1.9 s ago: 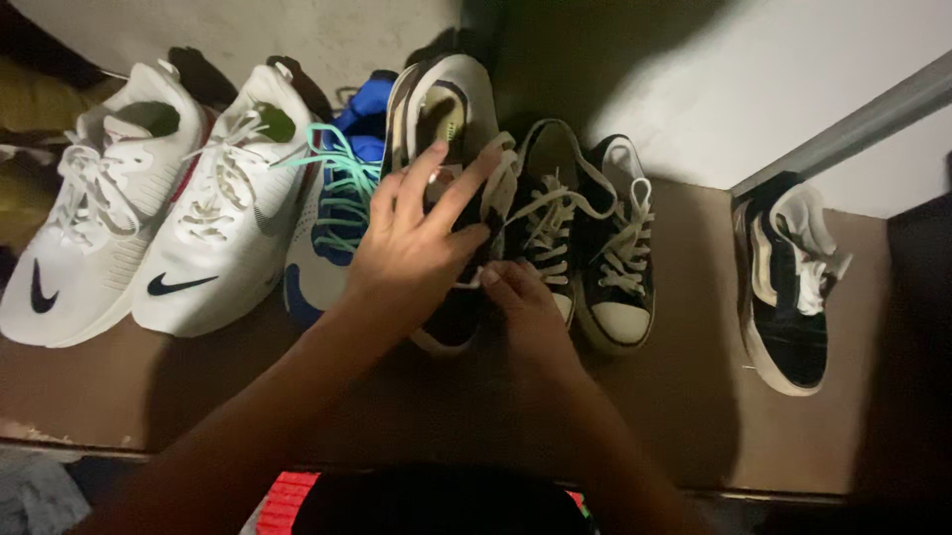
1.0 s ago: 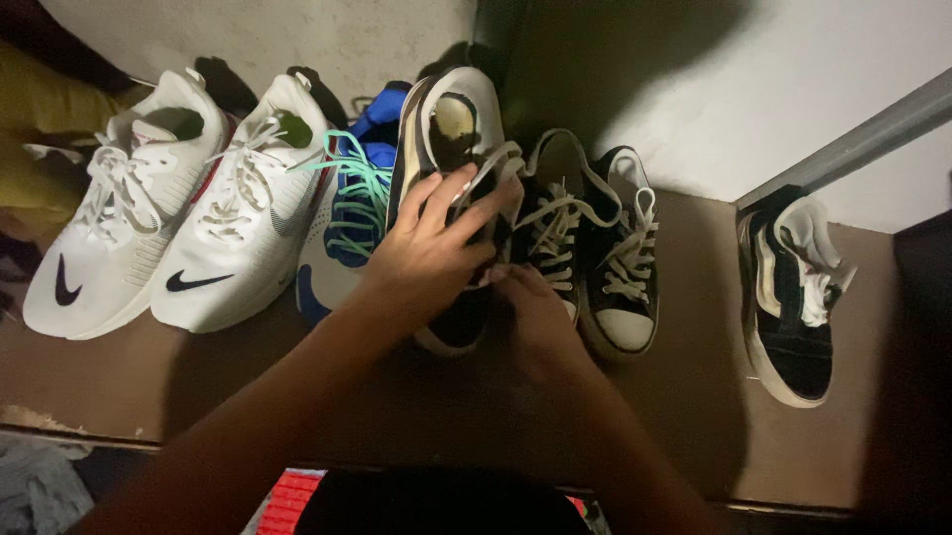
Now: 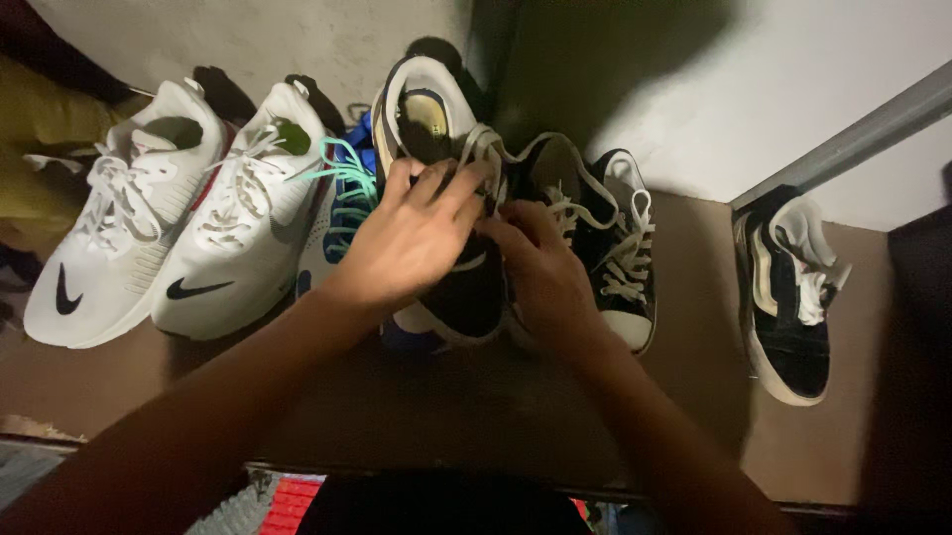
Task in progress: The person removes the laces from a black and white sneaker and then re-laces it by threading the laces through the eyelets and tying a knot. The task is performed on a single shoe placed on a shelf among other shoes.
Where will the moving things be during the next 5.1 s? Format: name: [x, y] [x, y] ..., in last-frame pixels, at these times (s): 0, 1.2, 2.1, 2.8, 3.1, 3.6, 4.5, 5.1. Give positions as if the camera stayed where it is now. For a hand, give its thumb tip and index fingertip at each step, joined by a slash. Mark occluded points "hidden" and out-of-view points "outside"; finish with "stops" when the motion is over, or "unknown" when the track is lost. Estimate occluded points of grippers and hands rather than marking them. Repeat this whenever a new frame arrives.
black and white Vans sneaker: [443, 201] [429, 197] [432, 220] [410, 215] [411, 226] [392, 225] [400, 230] [404, 232]
white flat shoelace: [483, 160] [458, 171] [508, 166] [607, 189] [584, 230] [479, 244] [538, 186] [512, 227]
left hand: [454, 226]/[460, 200] [433, 219]/[424, 205] [484, 198]/[485, 148] [433, 197]/[436, 203] [427, 199]/[438, 215] [341, 10]/[359, 65] [382, 251]/[385, 213] [366, 259]/[328, 217]
right hand: [503, 254]/[484, 218] [458, 252]/[468, 214] [524, 189]/[527, 180] [814, 240]/[794, 230] [755, 245]/[742, 238] [788, 180]/[782, 180] [706, 149]/[703, 144] [741, 162]/[750, 157]

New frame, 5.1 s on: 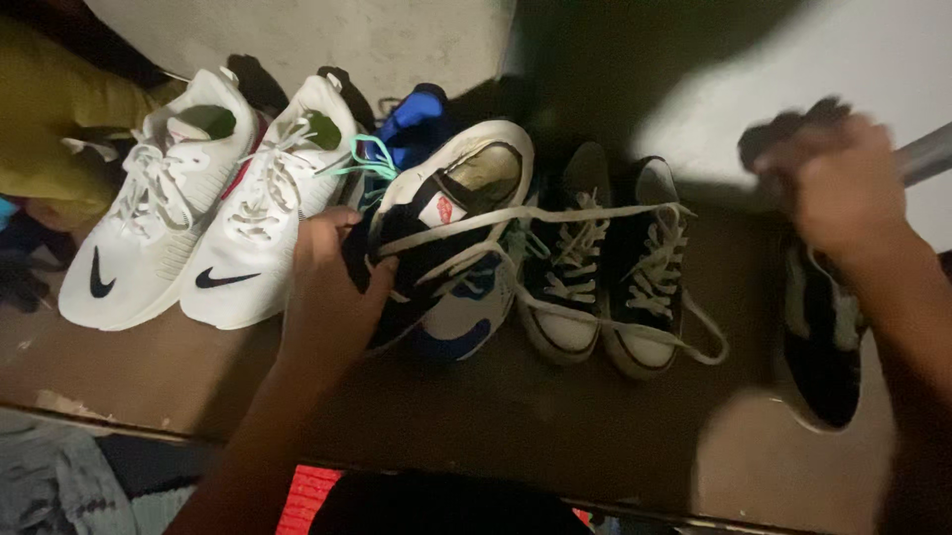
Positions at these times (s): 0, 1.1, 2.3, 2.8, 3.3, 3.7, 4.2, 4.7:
black and white Vans sneaker: [431, 235] [435, 238] [429, 235] [432, 229] [427, 232] [431, 235] [425, 234] [453, 240]
white flat shoelace: [543, 238] [559, 223] [551, 230] [566, 228] [552, 227] [547, 228] [557, 222] [541, 225]
left hand: [393, 261]/[357, 216] [393, 263]/[362, 238] [395, 291]/[391, 263] [366, 296]/[359, 283] [366, 263]/[335, 232] [391, 256]/[359, 232] [369, 271]/[353, 234] [384, 289]/[370, 266]
right hand: [784, 183]/[794, 179] [416, 239]/[412, 230] [443, 244]/[442, 236] [470, 275]/[459, 265] [428, 257]/[415, 236] [437, 223]/[423, 212] [441, 219]/[435, 209] [443, 306]/[444, 302]

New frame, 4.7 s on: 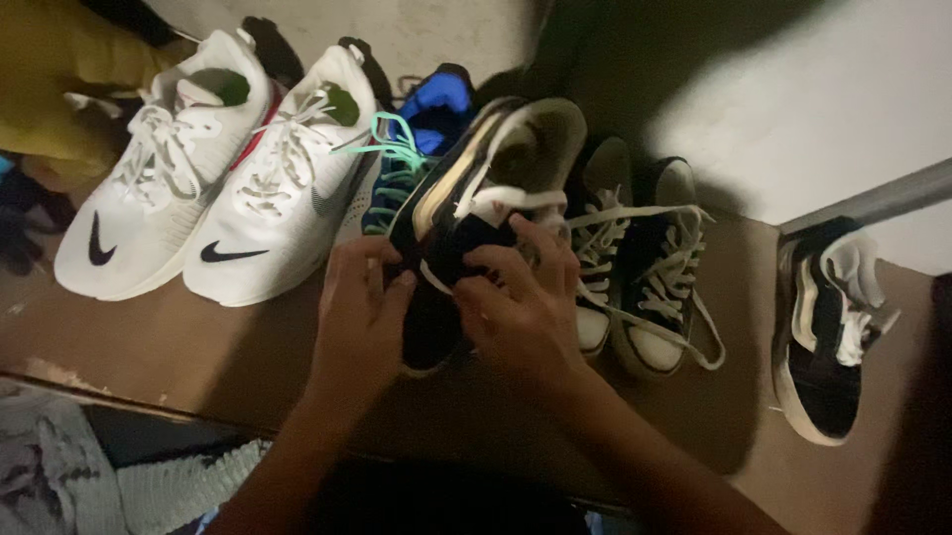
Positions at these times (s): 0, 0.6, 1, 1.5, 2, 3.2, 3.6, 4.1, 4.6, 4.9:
black and white Vans sneaker: [476, 230] [500, 199] [504, 201] [497, 202] stops
white flat shoelace: [573, 220] [573, 211] [571, 211] [572, 208] [572, 208] [579, 206] [576, 204] [567, 198] stops
left hand: [404, 278]/[390, 253] [454, 278]/[455, 255] [474, 277]/[476, 265] [492, 267]/[494, 257] [500, 288]/[488, 271] [482, 280]/[485, 266] [468, 285]/[480, 274] [464, 289]/[453, 267] [479, 283]/[479, 264] [488, 290]/[493, 271]
right hand: [464, 298]/[465, 294] [533, 285]/[541, 271] [522, 275]/[519, 251] [531, 269]/[523, 256] [529, 268]/[523, 252] [536, 288]/[536, 274] [522, 283]/[526, 273] [513, 290]/[523, 271] [513, 278]/[519, 276] [522, 286]/[534, 269]

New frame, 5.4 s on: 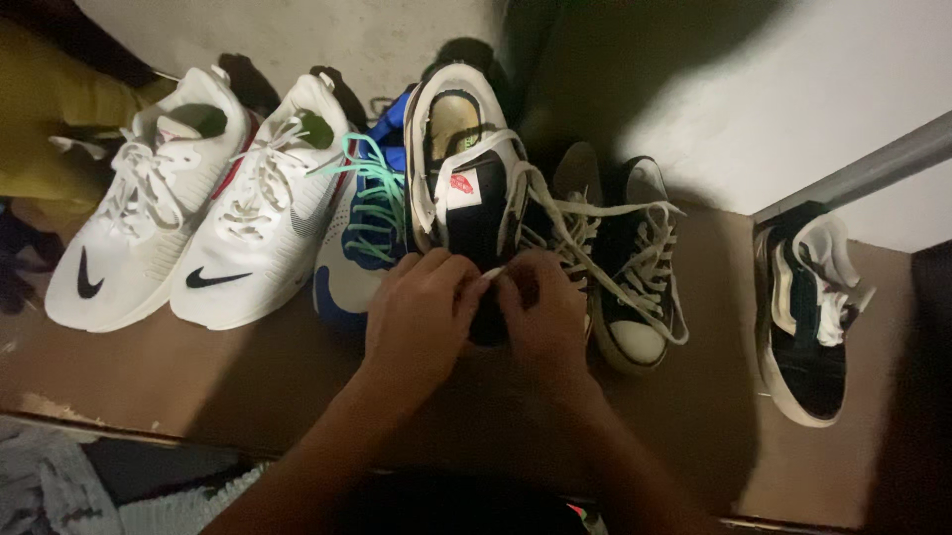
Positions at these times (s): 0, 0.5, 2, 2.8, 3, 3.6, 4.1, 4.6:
white flat shoelace: [538, 198] [542, 203] [539, 202] [539, 201] [537, 206] [536, 199] [538, 193] [543, 171]
left hand: [480, 283]/[472, 281] [487, 306]/[491, 293] [489, 268]/[494, 253] [492, 264]/[496, 255] [498, 271]/[494, 257] [497, 245]/[493, 237] [491, 210]/[489, 177] [483, 138]/[480, 119]
right hand: [505, 278]/[519, 268] [508, 289]/[518, 280] [515, 276]/[504, 277] [520, 273]/[502, 276] [523, 273]/[504, 270] [511, 277]/[505, 276] [479, 319]/[506, 274] [553, 239]/[580, 183]

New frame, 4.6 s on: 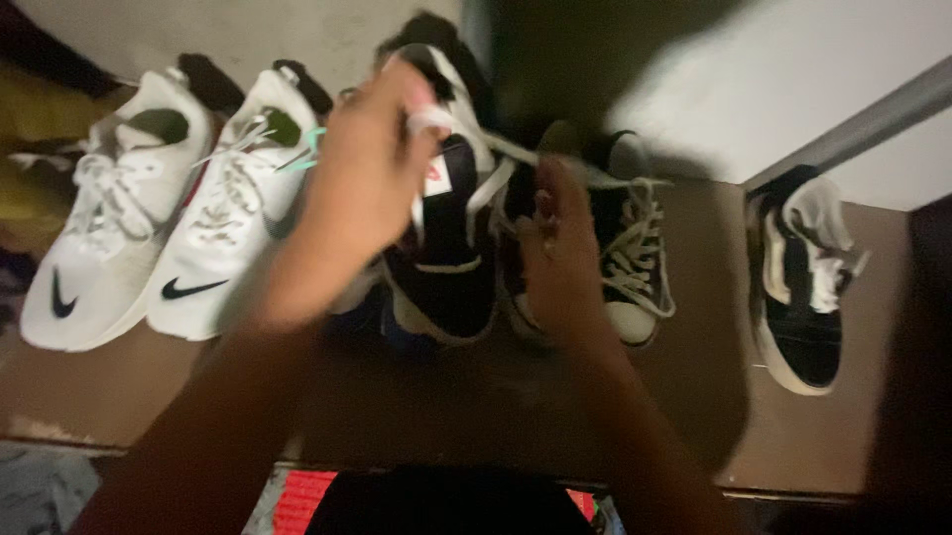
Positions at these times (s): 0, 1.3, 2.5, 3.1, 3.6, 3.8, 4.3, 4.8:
white flat shoelace: [498, 156] [487, 268] [427, 354] [433, 399] [426, 410] [387, 415] [414, 402] [424, 386]
left hand: [435, 127]/[429, 108] outside [442, 433]/[424, 408] [422, 488]/[420, 478] [307, 504]/[319, 496] [345, 476]/[367, 468] [380, 526]/[404, 520] [368, 490]/[394, 493]
right hand: [522, 224]/[544, 166] [649, 278]/[643, 192] [431, 348]/[399, 365] [449, 360]/[427, 355] [415, 395]/[397, 362] outside/[289, 533] [425, 328]/[398, 287] [443, 303]/[412, 287]

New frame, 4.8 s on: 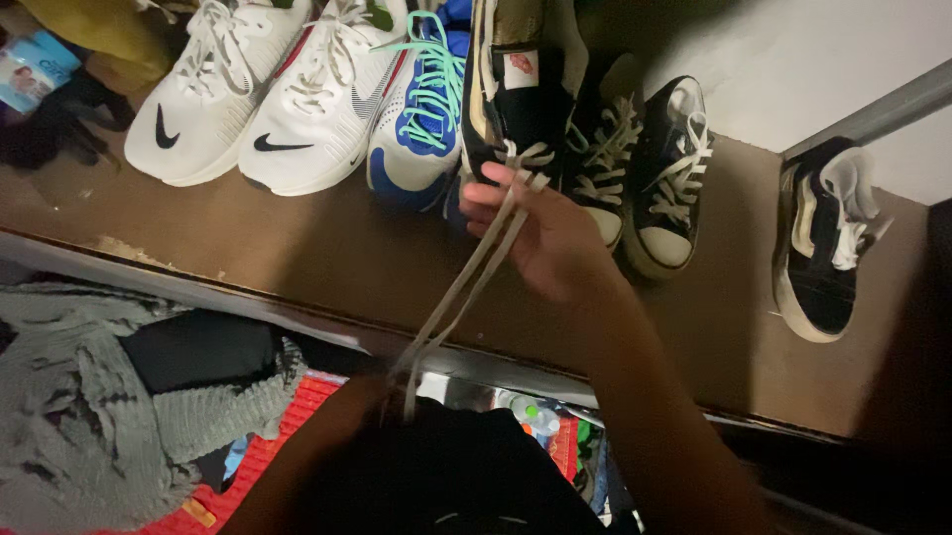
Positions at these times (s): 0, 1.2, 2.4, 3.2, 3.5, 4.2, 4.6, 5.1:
white flat shoelace: [469, 282] [467, 274] [456, 280] [488, 242] [481, 254] [478, 240] [475, 242] [482, 236]
left hand: [389, 381]/[410, 391] [433, 367]/[438, 368] [373, 419]/[378, 408] [486, 213]/[473, 200] [506, 172]/[490, 142] [512, 117]/[494, 110] [503, 134]/[524, 114] [505, 157]/[514, 148]
right hand: [526, 177]/[489, 171] [425, 406]/[418, 400] [399, 387]/[399, 376] [514, 178]/[529, 187] [583, 91]/[585, 52] [542, 142]/[539, 132] [570, 144]/[560, 117] [568, 126]/[560, 112]

